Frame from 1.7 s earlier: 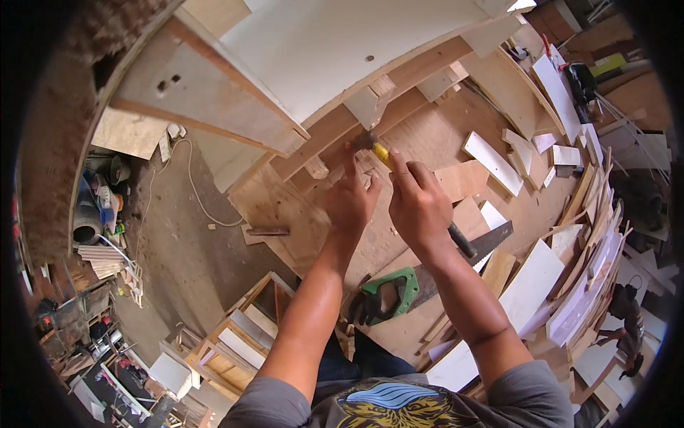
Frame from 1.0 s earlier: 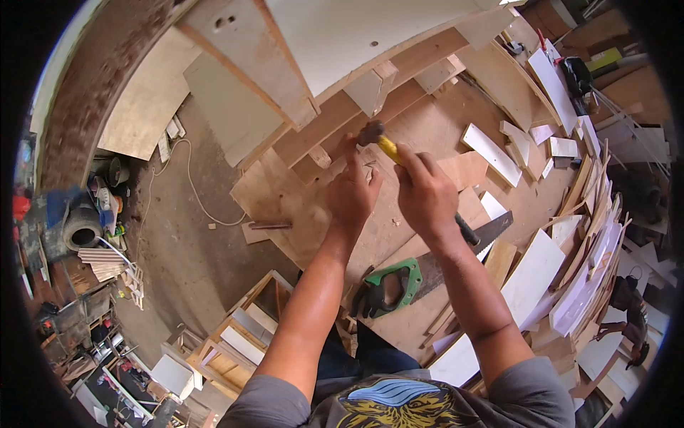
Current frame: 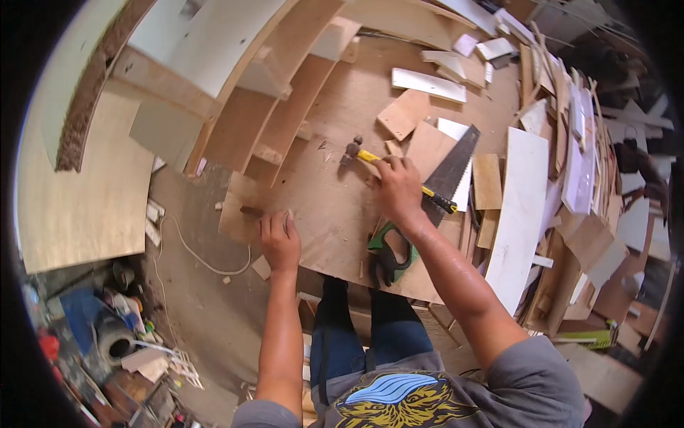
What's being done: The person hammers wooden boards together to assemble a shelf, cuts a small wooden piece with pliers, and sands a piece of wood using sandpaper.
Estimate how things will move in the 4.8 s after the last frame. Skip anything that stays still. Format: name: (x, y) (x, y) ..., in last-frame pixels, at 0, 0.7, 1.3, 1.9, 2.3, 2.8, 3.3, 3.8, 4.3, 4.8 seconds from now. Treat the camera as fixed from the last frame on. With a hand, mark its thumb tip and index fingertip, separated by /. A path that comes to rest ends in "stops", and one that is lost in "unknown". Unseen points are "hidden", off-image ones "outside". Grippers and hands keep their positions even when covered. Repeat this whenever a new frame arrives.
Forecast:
bunch of small nails: hidden (423, 177) (411, 155) (401, 137) (327, 164) (316, 169) stops
left hand: (290, 218)/(284, 211) (422, 182)/(418, 174) (449, 135)/(444, 125) (412, 127)/(408, 122) (312, 146)/(312, 144) (298, 153)/(299, 147) (303, 161)/(303, 155) (308, 154)/(312, 151) (304, 159)/(306, 154) (306, 159)/(308, 156)
right hand: (375, 179)/(375, 163) (429, 183)/(430, 171) (487, 107)/(487, 104) (465, 92)/(465, 93) (328, 116)/(333, 117) (324, 106)/(328, 107) (335, 138)/(338, 135) (308, 123)/(307, 119) (326, 114)/(327, 111) (325, 128)/(325, 124)

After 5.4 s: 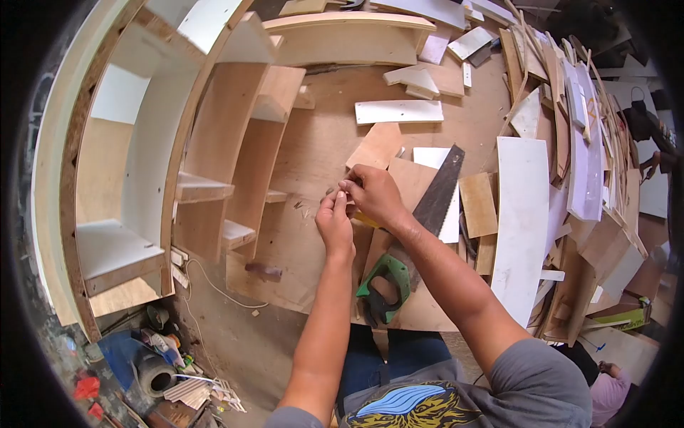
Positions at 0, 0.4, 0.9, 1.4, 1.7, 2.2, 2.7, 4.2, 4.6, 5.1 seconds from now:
green-handled hand saw: (424, 225) (424, 225) (424, 225) (419, 237) (431, 233) (455, 221) (456, 217) (465, 188) (465, 194) (468, 181)
black pliers: (371, 308) (371, 308) (371, 308) (369, 302) (368, 298) (371, 296) (366, 291) (339, 275) stops
rectangular plywood board: (408, 193) (408, 193) (408, 193) (408, 193) (420, 184) (435, 184) (433, 175) (436, 165) stops
short wooden strip: hidden hidden hidden hidden hidden hidden hidden (464, 301) (450, 273) (428, 269)
wooden strip: hidden hidden hidden hidden hidden hidden hidden (471, 315) (454, 287) (431, 288)
long wooden offcut: (374, 196) (374, 196) (374, 196) (374, 196) (374, 196) (387, 213) (386, 204) (404, 215) stops
bunch of small nails: (342, 193) (371, 165) (370, 183) hidden hidden hidden hidden hidden hidden hidden
left hand: (339, 192)/(347, 187) (371, 164)/(367, 160) (373, 185)/(369, 179) (376, 276)/(364, 264) (371, 297)/(356, 281) (373, 303)/(361, 291) (367, 300)/(356, 287) (381, 295)/(377, 283) (401, 297)/(398, 286) (413, 297)/(410, 283)
right hand: (343, 183)/(350, 184) (373, 164)/(373, 160) (390, 170)/(394, 164) (388, 223)/(381, 215) (382, 259)/(388, 252) (404, 248)/(413, 240) (400, 240)/(410, 236) (464, 263)/(467, 247) (429, 289)/(447, 277) (481, 279)/(481, 267)

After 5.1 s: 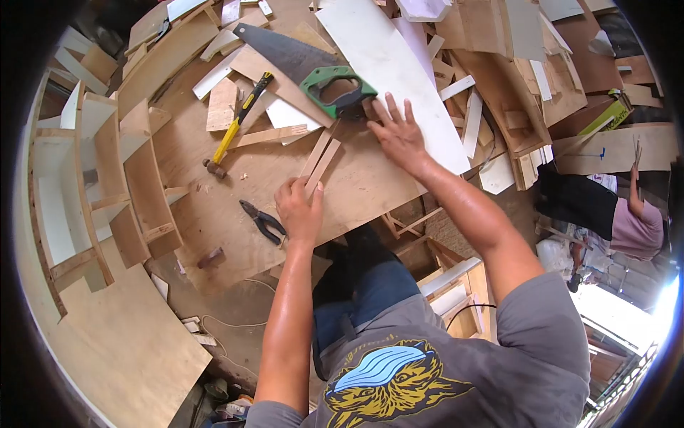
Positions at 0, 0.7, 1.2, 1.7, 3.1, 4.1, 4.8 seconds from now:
wooden strip: (323, 167) (306, 189) (306, 189) (306, 189) hidden hidden hidden
bunch of small nails: hidden hidden (199, 304) (147, 322) (56, 170) (108, 13) hidden
left hand: (318, 187)/(306, 178) (276, 223)/(267, 215) (196, 307)/(194, 298) (144, 326)/(145, 318) (52, 171)/(58, 166) (106, 12)/(113, 11) outside
right hand: (380, 133)/(371, 123) (307, 186)/(306, 176) (208, 308)/(202, 297) (152, 325)/(144, 315) (56, 177)/(59, 167) (103, 18)/(110, 12) outside

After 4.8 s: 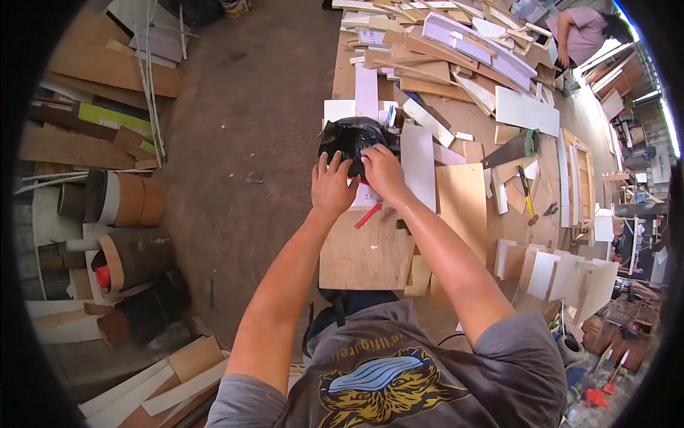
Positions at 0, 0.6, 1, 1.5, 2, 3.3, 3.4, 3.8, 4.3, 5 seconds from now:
left hand: (356, 178)/(348, 161) (349, 143)/(342, 138) (360, 140)/(356, 142) (350, 160)/(344, 147) (347, 148)/(343, 142) (356, 158)/(353, 158) (352, 156)/(348, 157) (348, 143)/(344, 145) stops
right hand: (364, 159)/(364, 155) (362, 130)/(362, 131) (365, 132)/(364, 137) (365, 143)/(368, 142) (366, 138)/(366, 138) (368, 154)/(366, 149) (372, 153)/(369, 146) (371, 142)/(370, 136) (374, 137)/(373, 137) (366, 142)/(366, 141)

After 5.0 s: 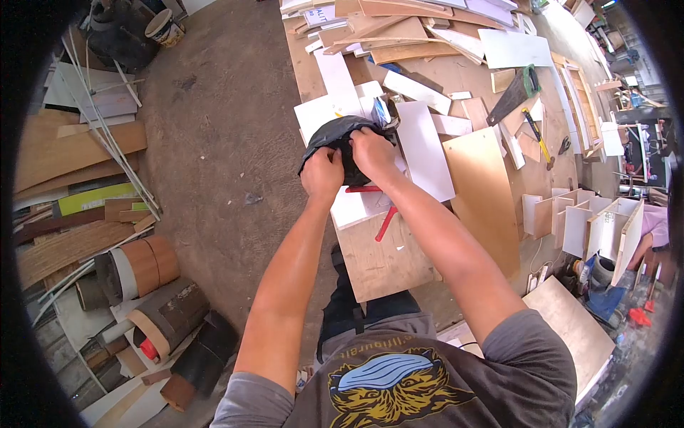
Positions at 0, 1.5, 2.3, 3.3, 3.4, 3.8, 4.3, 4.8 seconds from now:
bunch of small nails: hidden (478, 254) (572, 287) (599, 219) (600, 216) (597, 200) (583, 187) (589, 200)
left hand: (338, 152)/(332, 157) (478, 260)/(474, 251) (572, 288)/(572, 283) (599, 218)/(597, 216) (601, 215)/(599, 214) (600, 199)/(596, 199) (585, 183)/(581, 184) (590, 196)/(588, 195)
right hand: (357, 143)/(356, 142) (486, 252)/(484, 248) (575, 289)/(575, 285) (604, 217)/(601, 215) (604, 213)/(601, 211) (605, 192)/(601, 192) (563, 168)/(561, 163) (564, 170)/(561, 168)

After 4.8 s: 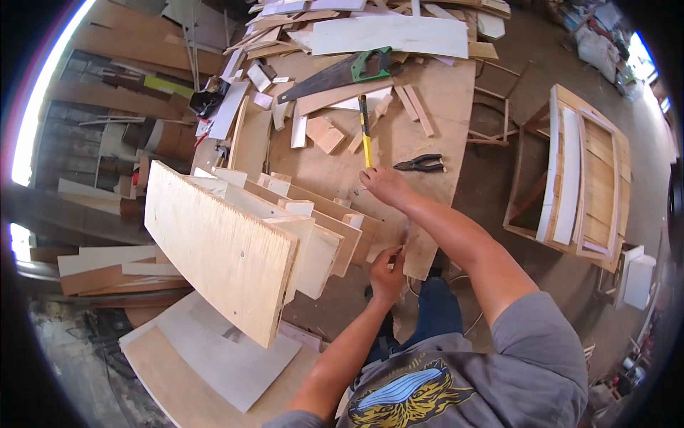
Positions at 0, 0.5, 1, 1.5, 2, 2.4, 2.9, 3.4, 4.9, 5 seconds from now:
yellow-handled hammer: (366, 136) (401, 152) (389, 242) (372, 335) (333, 328) (314, 308) (337, 292) (343, 265) (341, 257) (345, 254)
bunch of small nails: (395, 257) (365, 291) (305, 299) (283, 277) (291, 245) hidden hidden hidden hidden hidden
left hand: (403, 251)/(400, 248) (374, 287)/(370, 284) (310, 295)/(308, 292) (288, 277)/(287, 272) (297, 246)/(296, 241) (327, 226)/(325, 210) (326, 226)/(328, 213) (332, 221)/(331, 208) stops
right hand: (371, 183)/(366, 177) (393, 184)/(390, 179) (413, 201)/(408, 190) (362, 332)/(369, 325) (325, 334)/(336, 326) (306, 321)/(316, 313) (323, 309)/(330, 303) (323, 289)/(326, 280) (318, 282)/(319, 267) (320, 277)/(317, 262)

